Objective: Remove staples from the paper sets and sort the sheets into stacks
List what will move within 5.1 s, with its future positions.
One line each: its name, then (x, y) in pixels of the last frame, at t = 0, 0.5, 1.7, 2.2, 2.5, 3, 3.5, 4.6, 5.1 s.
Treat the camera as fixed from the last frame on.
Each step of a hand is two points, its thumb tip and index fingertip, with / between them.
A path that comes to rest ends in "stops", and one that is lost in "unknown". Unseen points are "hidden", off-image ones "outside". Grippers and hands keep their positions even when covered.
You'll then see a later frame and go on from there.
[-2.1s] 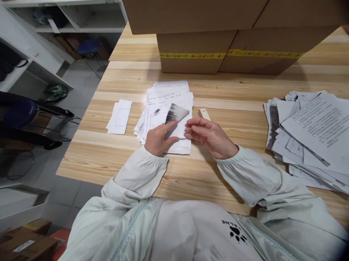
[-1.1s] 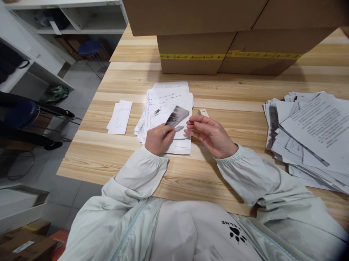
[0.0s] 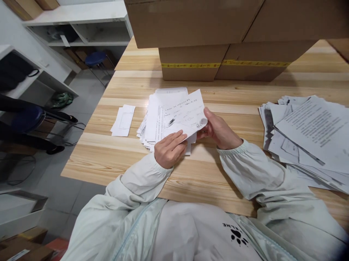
scribbled handwritten sheet with printed back: (184, 118) (212, 115) (297, 147) (276, 144) (252, 145) (218, 145) (240, 152) (258, 168) (260, 175)
sheet with printed table: hidden hidden (200, 143) (202, 144) (201, 144) (185, 151) (193, 146) hidden hidden
left hand: (187, 145)/(188, 149) (148, 126)/(149, 104) (180, 133)/(189, 129) (182, 135)/(189, 127) (181, 134)/(188, 128) (186, 139)/(193, 135) (207, 166)/(213, 155) (273, 178)/(248, 154) (260, 154)/(248, 156)
right hand: (202, 108)/(190, 117) (213, 126)/(216, 120) (272, 128)/(259, 137) (264, 136)/(249, 140) unknown

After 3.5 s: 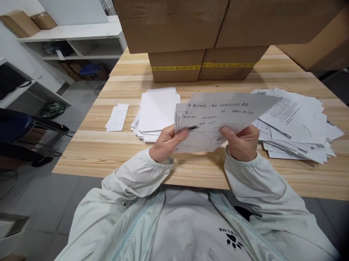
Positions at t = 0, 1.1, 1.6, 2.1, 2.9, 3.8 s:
scribbled handwritten sheet with printed back: (215, 120) (231, 131) (231, 135) (233, 134) (232, 172) (220, 142)
left hand: (189, 129)/(195, 125) (233, 124)/(220, 118) (222, 106)/(218, 116) (231, 107)/(221, 112) (206, 148)/(197, 153) (201, 140)/(203, 134)
right hand: (220, 127)/(223, 121) (229, 132)/(239, 127) (231, 132)/(242, 128) (238, 127)/(242, 130) (229, 137)/(238, 148) (218, 118)/(220, 122)

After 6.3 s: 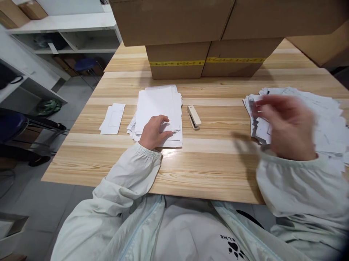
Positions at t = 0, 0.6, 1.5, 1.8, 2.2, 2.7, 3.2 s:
left hand: (170, 133)/(168, 123) (172, 132)/(169, 124) (152, 119)/(158, 107) (153, 123)/(164, 117) (169, 127)/(168, 121) (155, 117)/(160, 114) (170, 128)/(176, 125)
right hand: (237, 110)/(233, 106) (176, 109)/(172, 107) (178, 107)/(175, 107) (176, 110)/(173, 109) (176, 109)/(174, 107) (178, 103)/(177, 104) (178, 93)/(173, 113)

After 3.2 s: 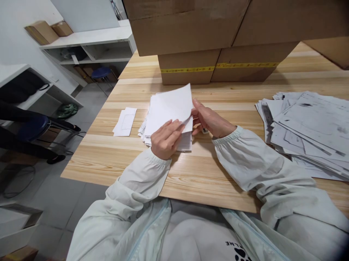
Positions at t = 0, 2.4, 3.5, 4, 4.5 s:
plain white sheet: (170, 111) (249, 145) (247, 149) (250, 146) (246, 150)
white sheet with small printed form: hidden (205, 156) (246, 139) (248, 131) hidden
left hand: (181, 132)/(186, 128) (183, 133)/(196, 132) (224, 152)/(219, 144) (228, 152)/(219, 150) (219, 145)/(215, 153)
right hand: (190, 99)/(184, 117) (257, 138)/(254, 146) (226, 157)/(237, 146) (232, 158)/(242, 149) (231, 155)/(238, 153)

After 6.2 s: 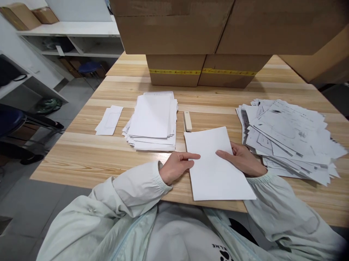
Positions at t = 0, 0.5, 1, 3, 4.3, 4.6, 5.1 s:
plain white sheet: (215, 163) (207, 159) (203, 166) (270, 126) stops
white sheet with text on one side: (152, 116) (152, 116) (152, 116) (150, 115) (187, 147) (186, 148) (189, 146)
left hand: (195, 164)/(201, 157) (189, 155)/(194, 147) (187, 156)/(192, 148) (161, 133)/(163, 130) (174, 143)/(169, 125) (174, 143)/(170, 123) (175, 145)/(155, 119)
right hand: (216, 151)/(214, 148) (230, 128)/(231, 121) (173, 105)/(175, 108) (256, 120)/(261, 109) (209, 138)/(213, 118) (208, 138)/(205, 122) (217, 136)/(208, 147)

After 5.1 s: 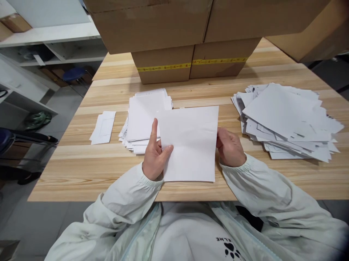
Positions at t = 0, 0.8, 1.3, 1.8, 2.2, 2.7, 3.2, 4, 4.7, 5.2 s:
white sheet with text on one side: (189, 144) (191, 165) (268, 119) (222, 132) (191, 141) (218, 136) (211, 147) (212, 164) (209, 156) (219, 153)
blank white sheet: hidden (185, 129) (183, 141) (180, 141) (162, 149) (161, 136) hidden hidden hidden hidden
left hand: (176, 145)/(151, 120) (181, 156)/(177, 141) (168, 142)/(165, 127) (167, 141)/(145, 119) (167, 138)/(169, 131) (179, 147)/(176, 145) (195, 156)/(189, 149) (197, 155)/(178, 133) (191, 151)/(194, 144) (192, 149)/(195, 142)
right hand: (217, 129)/(209, 141) (200, 151)/(200, 150) (240, 115)/(227, 128) unknown

